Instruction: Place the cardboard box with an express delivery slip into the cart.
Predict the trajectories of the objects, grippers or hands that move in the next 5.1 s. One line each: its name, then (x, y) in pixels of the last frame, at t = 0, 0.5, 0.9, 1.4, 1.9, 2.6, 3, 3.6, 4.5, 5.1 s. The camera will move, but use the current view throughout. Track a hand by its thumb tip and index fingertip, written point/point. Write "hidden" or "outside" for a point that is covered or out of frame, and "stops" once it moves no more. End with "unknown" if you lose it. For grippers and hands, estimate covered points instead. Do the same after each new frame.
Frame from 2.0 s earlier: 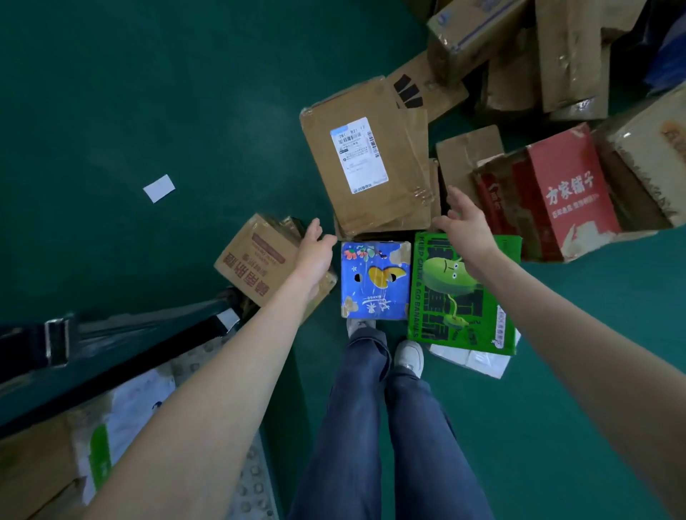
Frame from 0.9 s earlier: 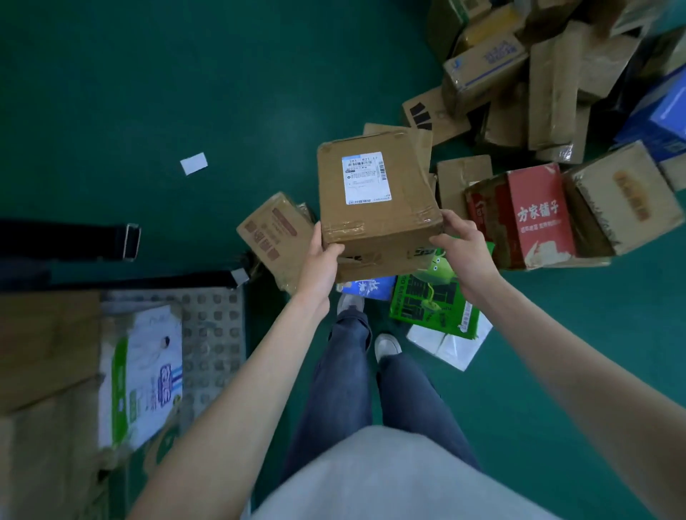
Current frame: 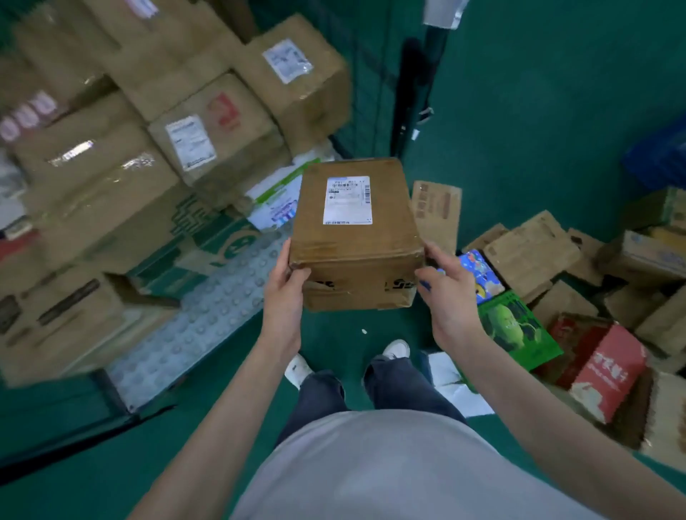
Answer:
brown cardboard coffee box with delivery slip: (356, 231) (126, 197) (32, 152) (49, 71) (94, 7) outside outside outside outside outside
left hand: (305, 268)/(296, 233) (91, 281)/(56, 245) (19, 249)/outside (20, 157)/(17, 132) (57, 73)/(52, 55) (127, 66)/(122, 62) outside outside outside outside/(211, 2)
right hand: (415, 275)/(411, 239) (213, 241)/(208, 205) (125, 179)/(125, 158) (118, 86)/(130, 82) (153, 24)/(161, 20) outside outside outside outside outside

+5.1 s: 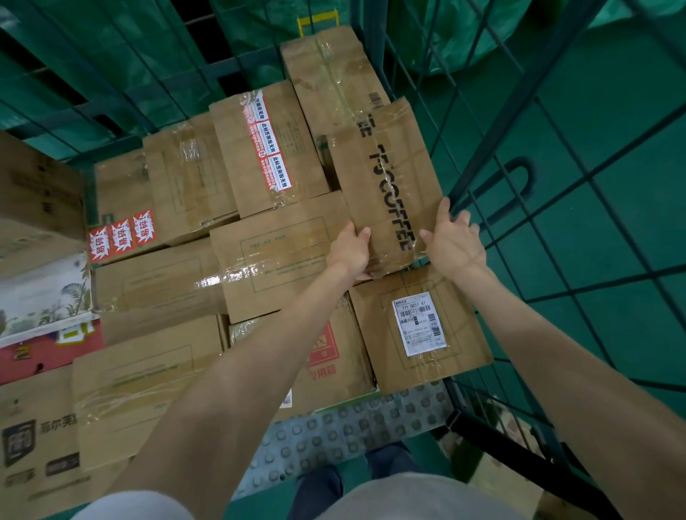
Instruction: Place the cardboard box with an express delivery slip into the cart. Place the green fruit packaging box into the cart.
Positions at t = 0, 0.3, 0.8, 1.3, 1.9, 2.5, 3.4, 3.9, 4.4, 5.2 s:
brown cardboard coffee box with delivery slip: (388, 188) (388, 197) (385, 210) (384, 193) stops
left hand: (364, 228)/(361, 227) (364, 232)/(362, 235) (363, 237)/(345, 217) (350, 261)/(357, 255) (335, 418)/(346, 425) outside outside outside outside outside
right hand: (425, 227)/(451, 196) (423, 230)/(445, 200) (415, 242)/(428, 214) (426, 264)/(422, 245) (423, 475)/(414, 474) outside outside outside outside outside

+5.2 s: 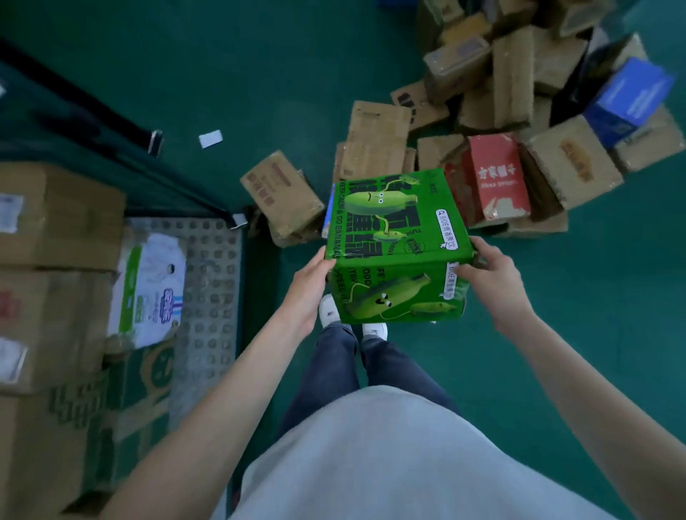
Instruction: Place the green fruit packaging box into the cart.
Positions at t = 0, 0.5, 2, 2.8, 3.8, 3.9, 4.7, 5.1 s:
green fruit packaging box: (398, 244) (213, 319) outside outside outside outside outside outside
left hand: (334, 263)/(333, 242) (152, 414)/(140, 398) outside outside outside outside outside outside
right hand: (457, 269)/(455, 236) (256, 320)/(238, 285) outside outside outside outside outside outside

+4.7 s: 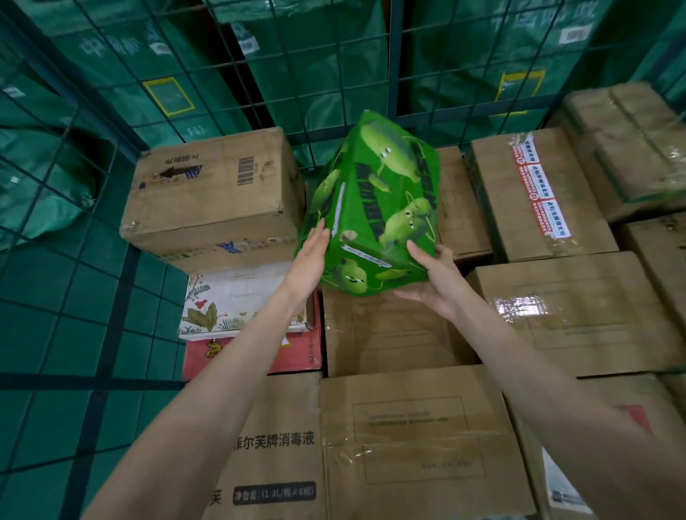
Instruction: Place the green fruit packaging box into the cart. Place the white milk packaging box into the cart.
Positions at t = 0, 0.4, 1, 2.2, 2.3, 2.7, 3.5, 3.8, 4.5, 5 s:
green fruit packaging box: (373, 204) (339, 195) (329, 172) (336, 190) stops
left hand: (330, 226)/(328, 220) (309, 225)/(286, 219) (294, 192)/(284, 204) outside outside outside outside outside outside outside
right hand: (404, 246)/(421, 246) (378, 212)/(388, 194) (373, 195)/(378, 180) outside outside outside unknown

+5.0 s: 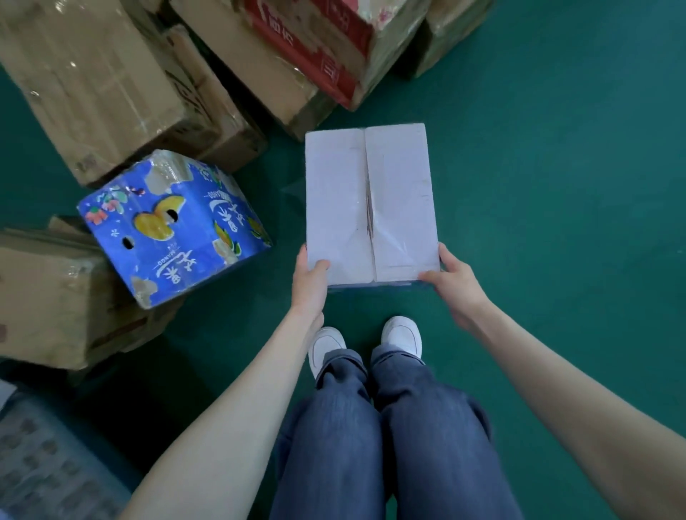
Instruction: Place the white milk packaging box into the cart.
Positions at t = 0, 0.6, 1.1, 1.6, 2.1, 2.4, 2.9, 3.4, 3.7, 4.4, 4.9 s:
white and blue milk box: (371, 206) (371, 366) hidden hidden hidden hidden hidden outside outside outside outside

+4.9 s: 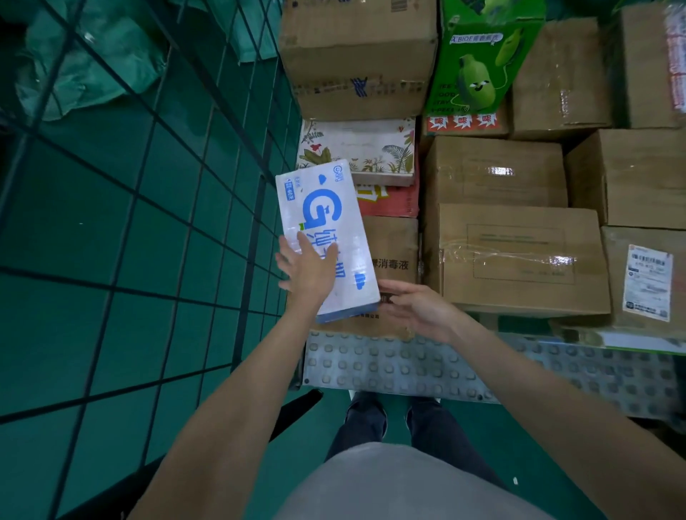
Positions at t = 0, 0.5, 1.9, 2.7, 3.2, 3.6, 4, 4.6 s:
white and blue milk box: (327, 240) (328, 239) (314, 247) (348, 232) (357, 244) (361, 244) (362, 226) (359, 131)
left hand: (334, 244)/(298, 233) (373, 231)/(296, 227) (316, 249)/(297, 226) (293, 244)/(292, 224) (312, 247)/(317, 245) (315, 200)/(308, 192) (285, 202)/(282, 196) (291, 168)/(287, 152)
right hand: (393, 306)/(374, 285) (385, 311)/(374, 290) (380, 269)/(371, 284) (402, 277)/(394, 248) (419, 270)/(409, 257) (415, 285)/(408, 291) (422, 248)/(413, 245) (426, 131)/(416, 124)

